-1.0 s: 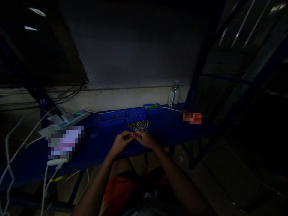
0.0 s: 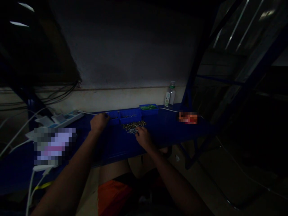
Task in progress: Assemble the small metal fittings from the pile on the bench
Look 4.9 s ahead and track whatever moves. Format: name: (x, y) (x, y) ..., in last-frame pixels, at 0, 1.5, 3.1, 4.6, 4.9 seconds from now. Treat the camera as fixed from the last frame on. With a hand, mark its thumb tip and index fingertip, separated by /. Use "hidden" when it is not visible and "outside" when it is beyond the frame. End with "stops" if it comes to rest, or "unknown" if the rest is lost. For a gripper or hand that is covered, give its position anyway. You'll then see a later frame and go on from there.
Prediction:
left hand: (111, 117)/(108, 117) (128, 137)/(130, 136) (97, 119)/(101, 118) (103, 124)/(105, 121) (103, 123)/(105, 121)
right hand: (138, 132)/(136, 130) (136, 132)/(134, 132) (132, 137)/(130, 137) stops

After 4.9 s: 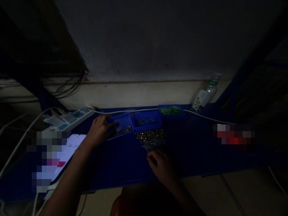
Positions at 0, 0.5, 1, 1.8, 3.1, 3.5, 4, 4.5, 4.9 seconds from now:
handful of small metal fittings: hidden hidden hidden (143, 156) (143, 160) (146, 162) (146, 162) (140, 145) (139, 133)
left hand: (114, 130)/(116, 126) (107, 126)/(116, 121) (112, 116)/(115, 113) (145, 158)/(146, 157) (146, 162)/(147, 156) (149, 168)/(150, 162) (148, 165)/(151, 160) (142, 145)/(143, 141) (142, 131)/(142, 126)
right hand: (150, 157)/(148, 159) (150, 157)/(148, 158) (151, 156)/(149, 157) (151, 158)/(148, 156) (150, 157)/(149, 156) (149, 160)/(148, 161) (152, 159)/(150, 158) (150, 160)/(148, 160) (159, 150)/(157, 146)

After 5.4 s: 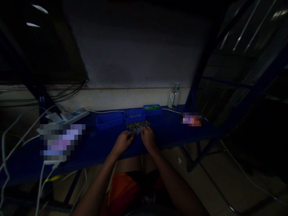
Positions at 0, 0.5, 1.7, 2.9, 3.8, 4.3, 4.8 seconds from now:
right hand: (144, 132)/(142, 131) (141, 131)/(139, 131) (135, 136)/(134, 136) (136, 136)/(136, 138) (136, 136)/(136, 137) (136, 136)/(136, 138) (139, 131)/(138, 132)

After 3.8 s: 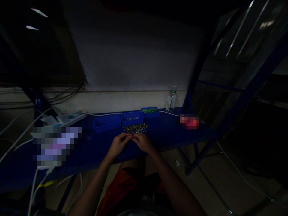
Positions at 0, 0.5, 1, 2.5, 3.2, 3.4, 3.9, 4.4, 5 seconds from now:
left hand: (131, 137)/(132, 136) (131, 138)/(133, 137) (132, 139)/(134, 139) (134, 140)/(136, 138) (133, 140)/(136, 141) (133, 139)/(135, 140) (134, 141)/(136, 143) stops
right hand: (133, 139)/(133, 140) (134, 139)/(133, 140) (137, 134)/(136, 134) (139, 134)/(140, 134) (136, 138)/(135, 139) (136, 139)/(135, 141) (136, 141)/(136, 140) stops

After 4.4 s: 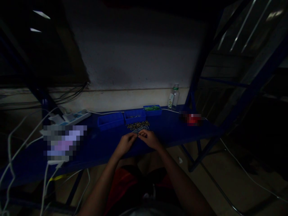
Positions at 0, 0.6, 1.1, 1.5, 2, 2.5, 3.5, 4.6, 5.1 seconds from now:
left hand: (137, 136)/(139, 137) (138, 137)/(140, 138) (136, 138)/(138, 139) (137, 138)/(139, 139) (137, 138)/(139, 139) (137, 137)/(140, 138) (125, 126)/(126, 124) (136, 135)/(138, 133) (137, 136)/(139, 135)
right hand: (139, 137)/(138, 135) (138, 137)/(138, 135) (137, 140)/(138, 139) (140, 136)/(139, 135) (138, 137)/(139, 136) (138, 137)/(139, 137) (149, 129)/(148, 129) (142, 134)/(140, 134) (142, 137)/(140, 137)

